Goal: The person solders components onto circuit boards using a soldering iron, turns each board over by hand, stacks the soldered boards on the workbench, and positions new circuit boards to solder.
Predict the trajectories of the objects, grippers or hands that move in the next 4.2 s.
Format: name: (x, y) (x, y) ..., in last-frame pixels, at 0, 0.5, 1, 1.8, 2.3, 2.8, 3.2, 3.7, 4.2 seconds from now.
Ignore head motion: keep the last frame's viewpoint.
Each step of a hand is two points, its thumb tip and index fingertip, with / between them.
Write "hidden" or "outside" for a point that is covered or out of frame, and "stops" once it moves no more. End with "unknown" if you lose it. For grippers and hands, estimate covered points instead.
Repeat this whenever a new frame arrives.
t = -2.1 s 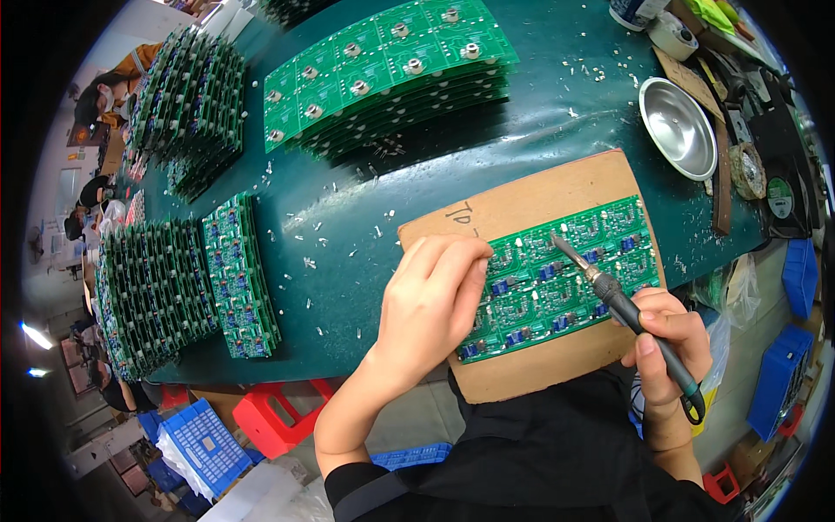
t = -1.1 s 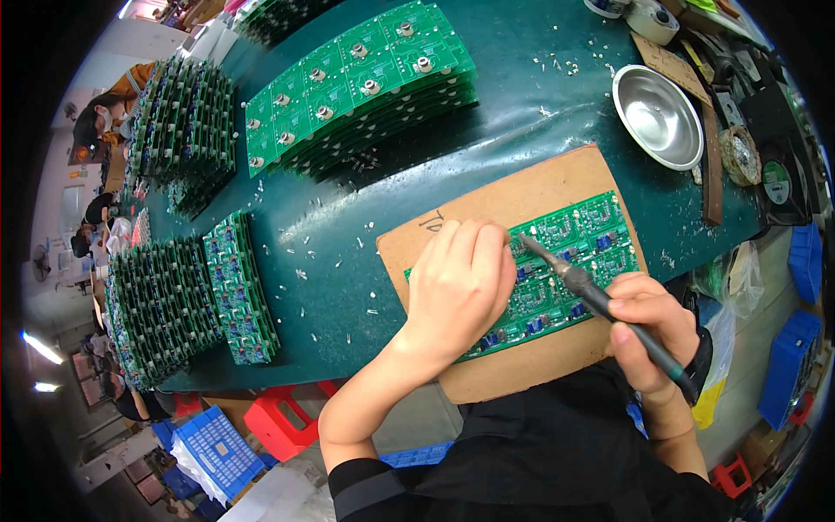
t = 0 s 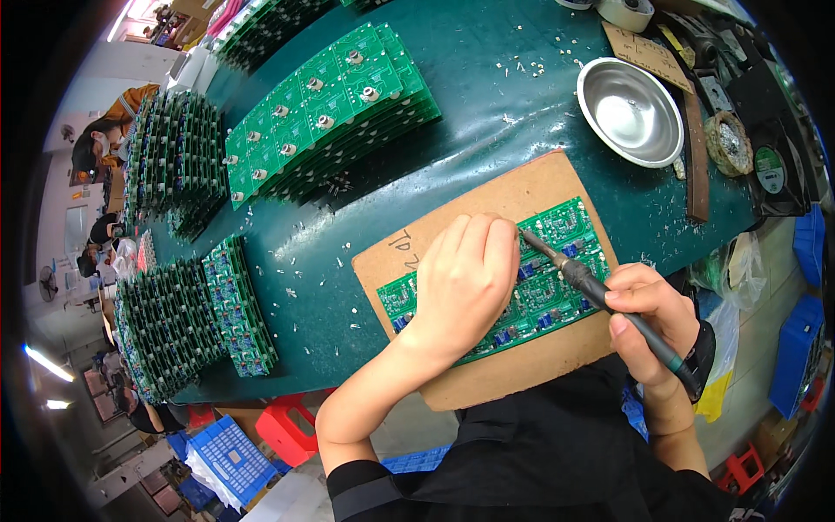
black and teal soldering iron: (603, 296) (644, 287) (644, 284) (696, 291) (487, 399) (485, 401) (527, 396) (519, 386) (544, 381)
left hand: (507, 241)/(506, 238) (532, 233)/(530, 221) (544, 223)/(542, 220) (430, 302)/(428, 295) (404, 337)/(400, 339) (414, 335)/(410, 336) (413, 338)/(409, 336) (445, 322)/(441, 319) (444, 321)/(442, 321)
right hand: (615, 319)/(616, 298) (654, 307)/(658, 289) (652, 305)/(654, 286) (682, 307)/(696, 267) (491, 405)/(484, 395) (487, 405)/(476, 397) (526, 405)/(525, 390) (521, 395)/(517, 383) (548, 392)/(547, 376)

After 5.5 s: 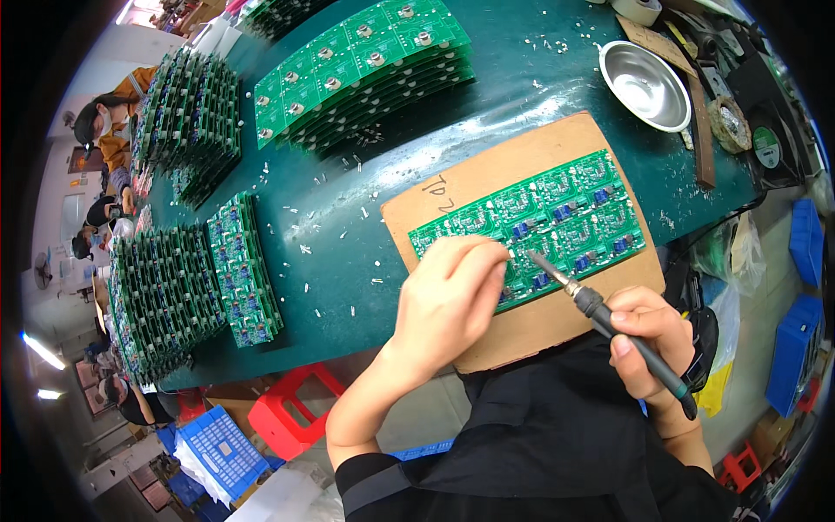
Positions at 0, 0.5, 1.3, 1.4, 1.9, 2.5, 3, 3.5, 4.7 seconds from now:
black and teal soldering iron: (611, 324) (572, 328) (647, 293) (647, 292) (651, 295) (689, 285) (679, 275) (685, 273) (717, 223)
green circuit board panel: (532, 239) (532, 239) (532, 239) (532, 239) (532, 239) (532, 239) (532, 239) (532, 239) (532, 257)
left hand: (495, 264)/(498, 254) (473, 275)/(474, 270) (550, 237)/(555, 231) (552, 237)/(557, 233) (553, 238)/(558, 235) (550, 237)/(560, 222) (587, 219)/(592, 214) (588, 215)/(598, 213) (395, 256)/(382, 260)
right hand: (612, 336)/(618, 315) (574, 336)/(576, 318) (648, 304)/(650, 287) (647, 306)/(649, 288) (648, 308)/(650, 290) (692, 299)/(694, 279) (679, 286)/(680, 269) (689, 281)/(688, 263) (664, 273)/(677, 247)

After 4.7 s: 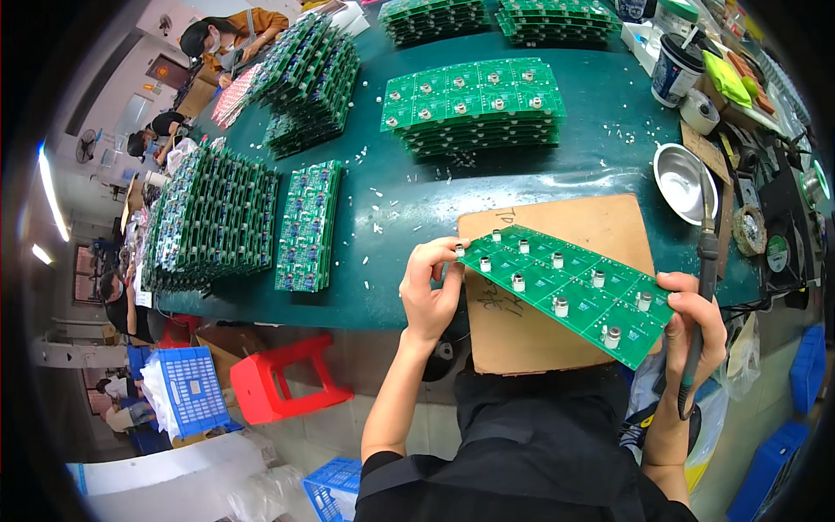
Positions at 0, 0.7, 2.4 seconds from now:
black and teal soldering iron: (706, 281) (690, 275) hidden
green circuit board panel: (564, 290) (542, 290) (314, 215)
left hand: (457, 257)/(449, 254) (460, 271)/(462, 248) (404, 99)/(402, 101)
right hand: (661, 311)/(674, 294) (636, 310)/(653, 295) (668, 322)/(664, 281)

